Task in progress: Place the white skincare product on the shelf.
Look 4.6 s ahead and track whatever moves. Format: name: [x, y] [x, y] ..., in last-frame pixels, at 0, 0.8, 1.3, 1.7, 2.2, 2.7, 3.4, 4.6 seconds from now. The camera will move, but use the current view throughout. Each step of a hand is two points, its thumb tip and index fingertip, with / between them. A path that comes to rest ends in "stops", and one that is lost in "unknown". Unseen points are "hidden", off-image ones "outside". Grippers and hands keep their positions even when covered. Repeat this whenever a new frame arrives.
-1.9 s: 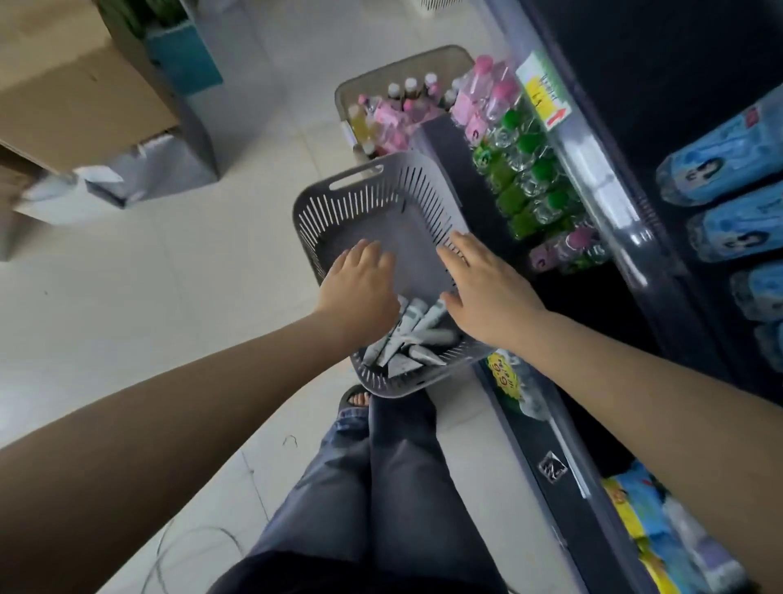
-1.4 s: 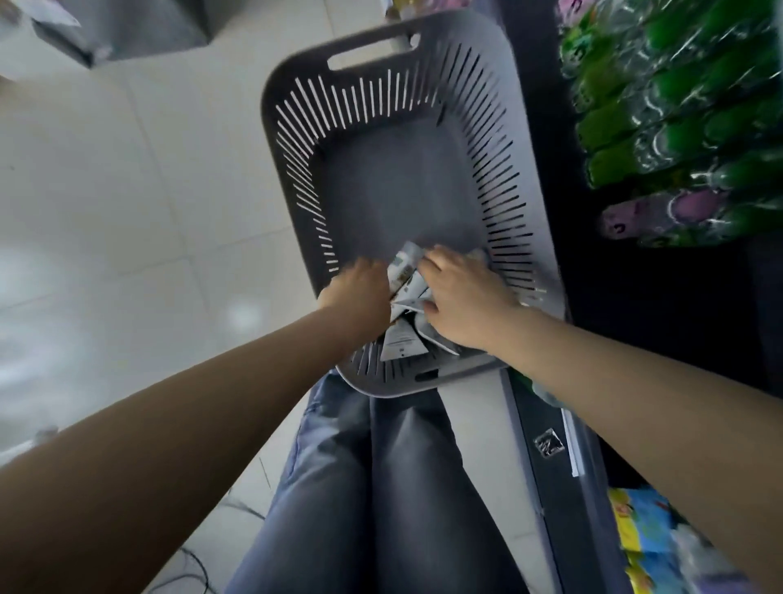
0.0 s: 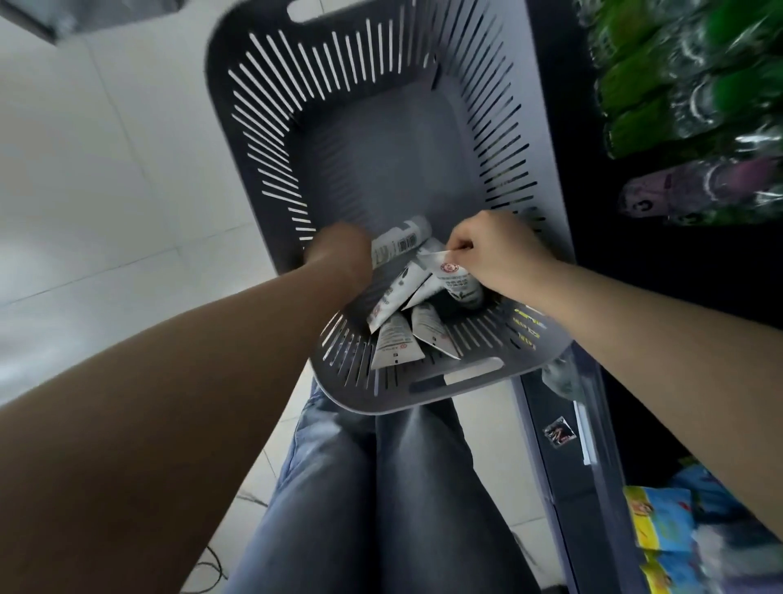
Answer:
white tube with green leaf print: [455, 278] [515, 298] hidden hidden hidden hidden hidden hidden
left hand: [353, 259]/[351, 250] [359, 170]/[385, 169] unknown
right hand: [448, 253]/[447, 258] [527, 230]/[513, 233] unknown

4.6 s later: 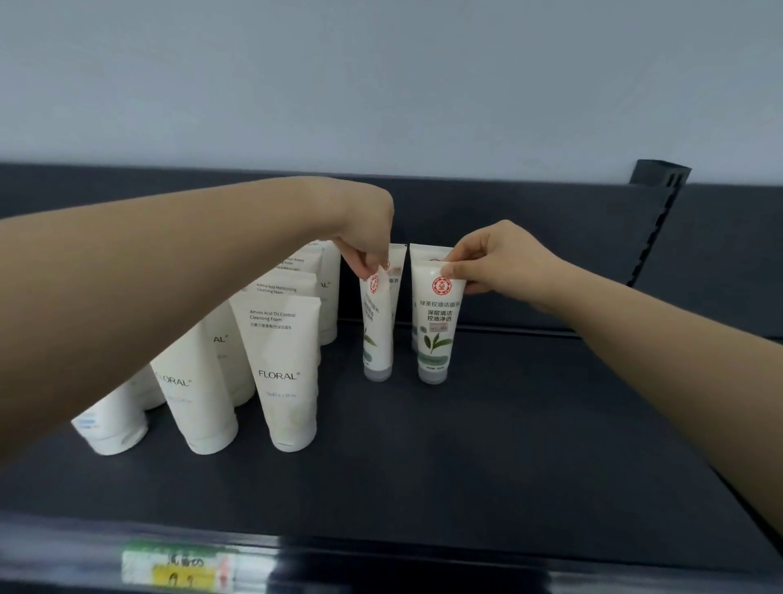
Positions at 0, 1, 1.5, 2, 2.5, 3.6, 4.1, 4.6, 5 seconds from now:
left hand: [373, 261]/[376, 266] [376, 260]/[365, 264] [378, 249]/[369, 242] [373, 287]/[358, 249] [167, 332]/[133, 248] outside outside outside outside
right hand: [442, 271]/[442, 273] [446, 272]/[440, 270] [451, 258]/[436, 218] [388, 280]/[380, 223] [187, 323]/[167, 235] outside outside outside outside

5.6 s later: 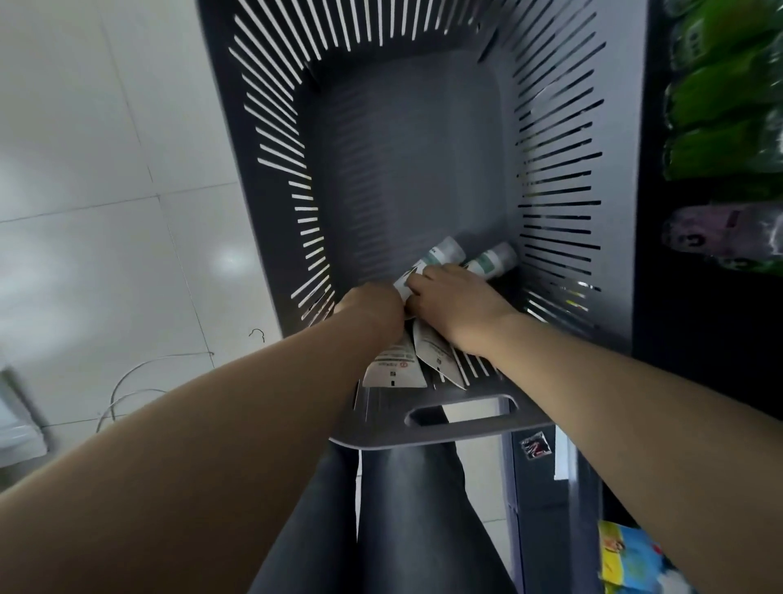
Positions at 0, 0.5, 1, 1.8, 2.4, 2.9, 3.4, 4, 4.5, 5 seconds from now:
white tube with green leaf print: [427, 266] [435, 253] [445, 234] [449, 235] hidden hidden hidden hidden hidden hidden
white tube with green leaf print: [482, 267] [483, 263] [434, 281] [575, 316] hidden hidden hidden hidden hidden hidden
left hand: [389, 308]/[382, 305] [373, 290]/[373, 287] [387, 237]/[393, 229] [396, 167]/[425, 174] unknown
right hand: [420, 301]/[405, 298] [418, 290]/[397, 285] [460, 268]/[444, 262] [705, 291]/[669, 295] unknown

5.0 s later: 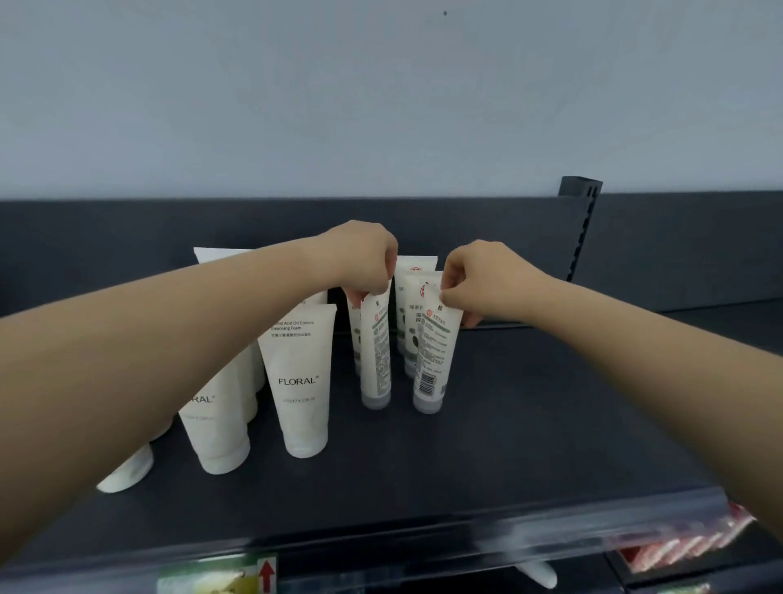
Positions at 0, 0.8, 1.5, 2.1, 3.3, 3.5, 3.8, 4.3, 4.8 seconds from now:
left hand: [374, 278]/[388, 281] [384, 290]/[384, 288] [373, 286]/[378, 284] [389, 303]/[387, 271] unknown
right hand: [454, 291]/[444, 294] [429, 287]/[422, 292] [439, 283]/[432, 284] [416, 300]/[396, 261] unknown

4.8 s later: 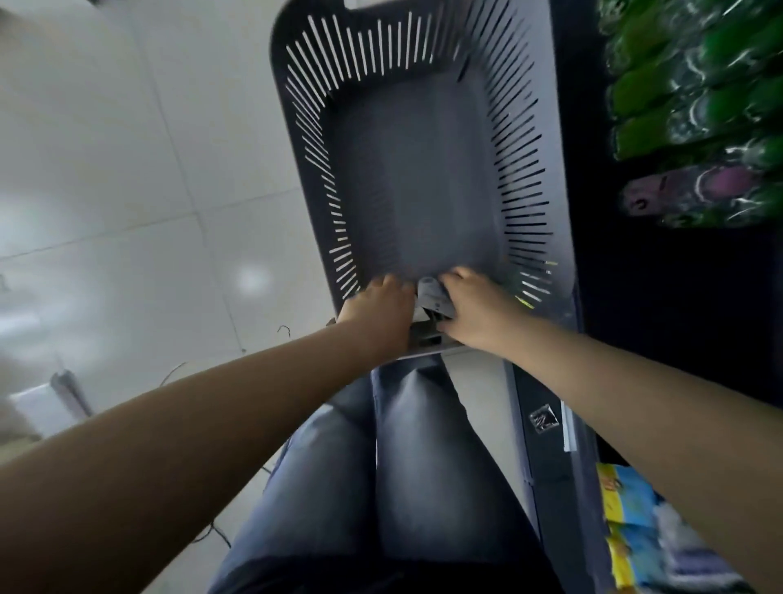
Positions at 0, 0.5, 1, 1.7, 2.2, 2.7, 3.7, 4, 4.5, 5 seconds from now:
white tube with green leaf print: [408, 318] [418, 307] [418, 270] [402, 291] hidden hidden hidden hidden hidden hidden
white tube with green leaf print: [434, 298] [436, 288] [440, 269] [478, 294] hidden hidden hidden hidden hidden hidden
left hand: [414, 328]/[403, 293] [388, 303]/[399, 301] [383, 270]/[397, 268] [370, 256]/[397, 245] unknown
right hand: [438, 325]/[442, 289] [452, 292]/[444, 287] [451, 260]/[453, 262] [527, 270]/[519, 268] unknown

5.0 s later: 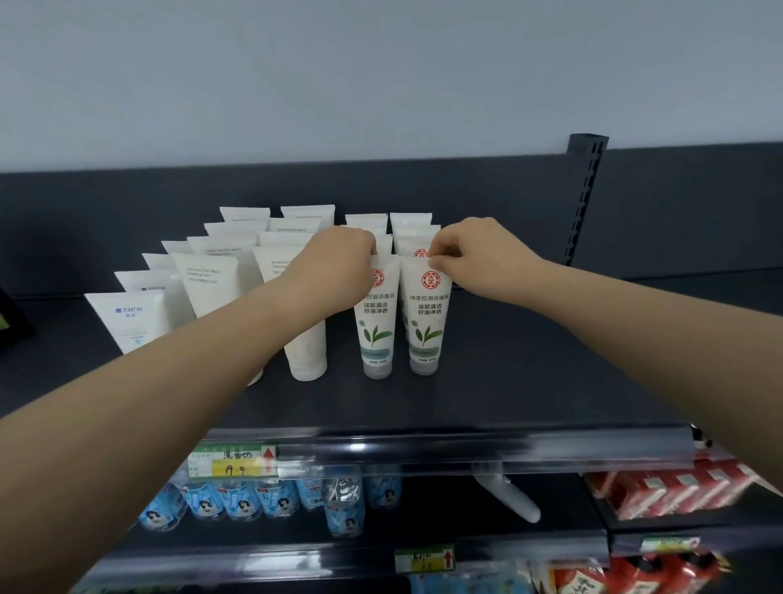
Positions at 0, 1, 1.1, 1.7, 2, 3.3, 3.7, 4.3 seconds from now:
left hand: [364, 252]/[369, 249] [374, 248]/[373, 262] [375, 242]/[373, 257] [363, 184]/[374, 188] [370, 191]/[377, 189] [374, 223]/[376, 222] stops
right hand: [432, 255]/[426, 263] [420, 247]/[423, 258] [419, 242]/[421, 253] [421, 184]/[416, 194] [412, 196]/[404, 194] [416, 218]/[414, 222] stops

